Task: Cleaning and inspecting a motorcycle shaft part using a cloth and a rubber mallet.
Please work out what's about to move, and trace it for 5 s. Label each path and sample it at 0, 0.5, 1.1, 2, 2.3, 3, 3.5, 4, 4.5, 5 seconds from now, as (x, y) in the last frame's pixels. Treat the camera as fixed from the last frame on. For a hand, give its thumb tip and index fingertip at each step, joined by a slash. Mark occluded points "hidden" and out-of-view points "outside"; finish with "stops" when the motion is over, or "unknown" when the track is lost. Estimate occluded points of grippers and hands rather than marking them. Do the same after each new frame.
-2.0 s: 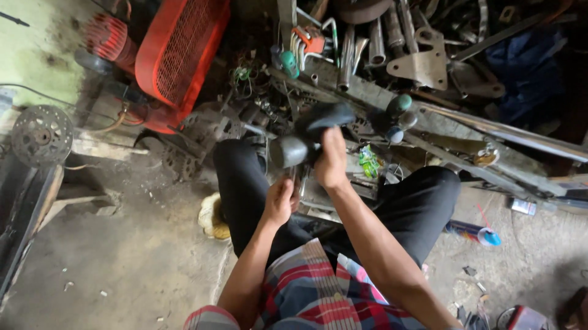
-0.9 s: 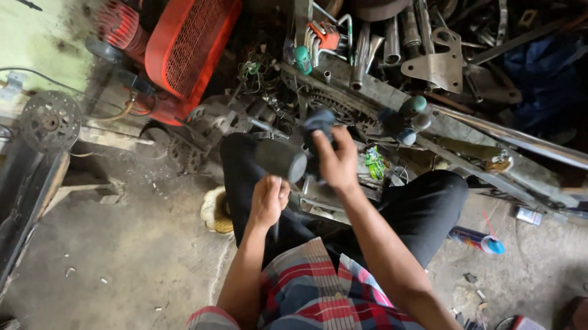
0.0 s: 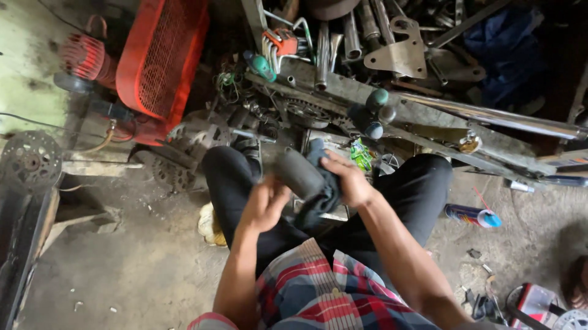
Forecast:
rubber mallet with steel handle: (287, 182) (242, 176) (284, 193) (245, 172) (251, 180) (249, 188) (256, 186) (253, 183) (235, 187) (267, 187)
dark gray cloth glove: (320, 187) (303, 186) (313, 183) (312, 162) (321, 151) (302, 170) (288, 173) (282, 185) (302, 179) (302, 202)
left hand: (288, 188)/(290, 181) (251, 181)/(247, 170) (280, 220)/(283, 194) (210, 171)/(231, 174) (211, 176)/(235, 178) (206, 193)/(239, 193) (232, 194)/(256, 193) (240, 186)/(263, 191) (201, 199)/(230, 190) (250, 193)/(264, 193)
right hand: (327, 158)/(316, 152) (306, 171)/(294, 172) (301, 190)/(299, 168) (311, 176)/(305, 170) (319, 161)/(324, 162) (307, 176)/(308, 172) (296, 188)/(298, 179) (280, 197)/(274, 183) (304, 186)/(303, 182) (303, 199)/(294, 198)

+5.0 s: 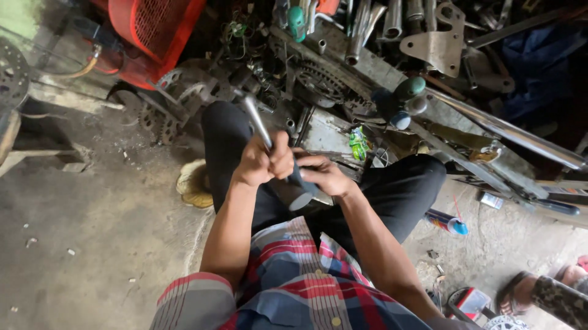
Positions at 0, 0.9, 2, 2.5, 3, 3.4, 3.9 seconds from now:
rubber mallet with steel handle: (275, 156) (297, 155) (281, 172) (308, 180) (302, 175) (331, 188) (305, 145)
dark gray cloth glove: (301, 176) (304, 146) (333, 153) (309, 170) (316, 165) (331, 185) (326, 156)
left hand: (257, 160)/(269, 161) (312, 152)/(308, 164) (228, 166)/(251, 177) (292, 191)/(286, 189) (299, 180)/(287, 177) (318, 199)/(302, 194) (288, 114)/(294, 127)
right hand: (304, 173)/(293, 171) (298, 160)/(308, 152) (320, 155)/(313, 147) (303, 172)/(293, 155) (324, 173)/(315, 153) (307, 179)/(296, 171) (331, 160)/(330, 144)

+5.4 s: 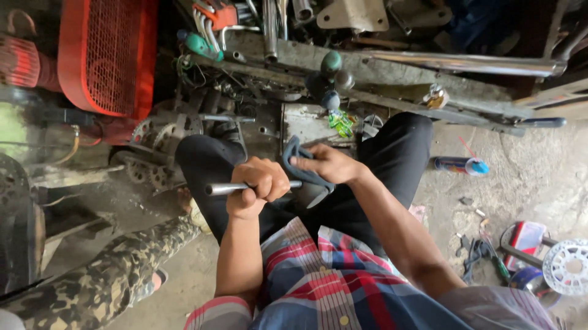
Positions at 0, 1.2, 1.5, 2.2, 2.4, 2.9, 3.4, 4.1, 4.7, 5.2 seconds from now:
rubber mallet with steel handle: (274, 186) (262, 165) (249, 166) (256, 173) (259, 177) (255, 171) (258, 169) (275, 158) (288, 151) (282, 152)
dark gray cloth glove: (301, 163) (328, 146) (319, 150) (316, 155) (323, 142) (311, 153) (307, 152) (334, 153) (333, 158) (329, 157)
left hand: (242, 198)/(251, 195) (220, 140)/(242, 162) (213, 151)/(243, 166) (230, 164)/(254, 175) (238, 170)/(257, 180) (236, 162)/(255, 172) (248, 159)/(262, 171) (273, 154)/(273, 163) (253, 127)/(275, 153) (242, 120)/(265, 149)
right hand: (294, 167)/(291, 169) (328, 137)/(309, 126) (320, 151)/(307, 133) (321, 153)/(316, 145) (321, 140)/(321, 136) (321, 170)/(312, 152) (319, 170)/(310, 146) (351, 156)/(337, 142) (357, 160)/(334, 156) (351, 162)/(326, 160)

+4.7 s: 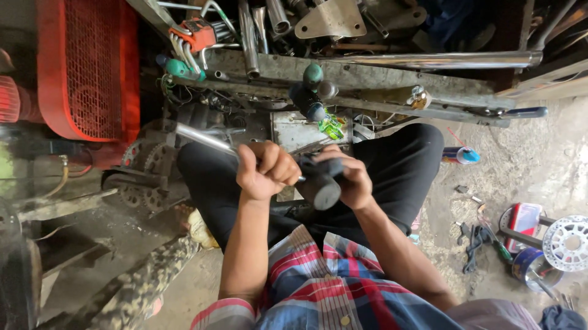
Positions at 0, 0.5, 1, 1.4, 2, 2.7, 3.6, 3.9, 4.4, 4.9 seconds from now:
rubber mallet with steel handle: (274, 167) (269, 168) (279, 182) (266, 188) (244, 182) (230, 174) (239, 175) (191, 191) (228, 168) (264, 153)
dark gray cloth glove: (322, 168) (316, 167) (318, 206) (337, 190) (313, 166) (302, 160) (299, 205) (304, 167) (315, 141) (297, 134)
left hand: (236, 148)/(262, 169) (225, 142)/(252, 167) (249, 191)/(264, 188) (253, 201)/(263, 195) (220, 183)/(244, 187) (189, 172)/(220, 179) (182, 176)/(220, 182) (147, 199)/(183, 196) (224, 156)/(243, 155) (285, 147)/(288, 119)
right hand: (345, 168)/(323, 165) (338, 171)/(314, 171) (317, 162)/(300, 170) (338, 168)/(323, 164) (317, 150)/(300, 155) (304, 172)/(298, 167) (298, 156)/(298, 180) (304, 166)/(296, 162) (318, 151)/(312, 146) (321, 151)/(327, 139)

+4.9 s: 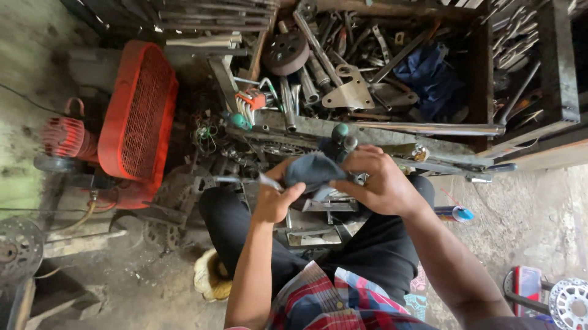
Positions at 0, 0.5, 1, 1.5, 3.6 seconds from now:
rubber mallet with steel handle: (284, 190) (273, 159) (270, 126) (289, 153) outside
dark gray cloth glove: (314, 175) (351, 177) (340, 143) (360, 107) (360, 107)
left hand: (303, 185)/(306, 164) (306, 159)/(283, 163) (297, 120)/(287, 117) (317, 144)/(308, 142) unknown
right hand: (335, 187)/(340, 178) (356, 139)/(357, 137) (342, 113)/(349, 91) (343, 146)/(340, 167) outside

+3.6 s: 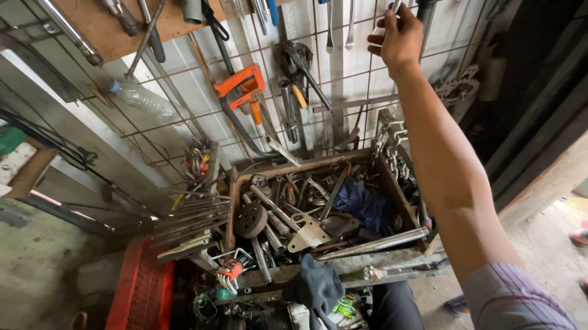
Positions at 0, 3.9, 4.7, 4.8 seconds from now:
steel hammer with black grip: (426, 9) outside (408, 65) (399, 114)
right hand: (389, 12)/(385, 10) outside (413, 107)/(412, 98) (403, 159)/(399, 151)

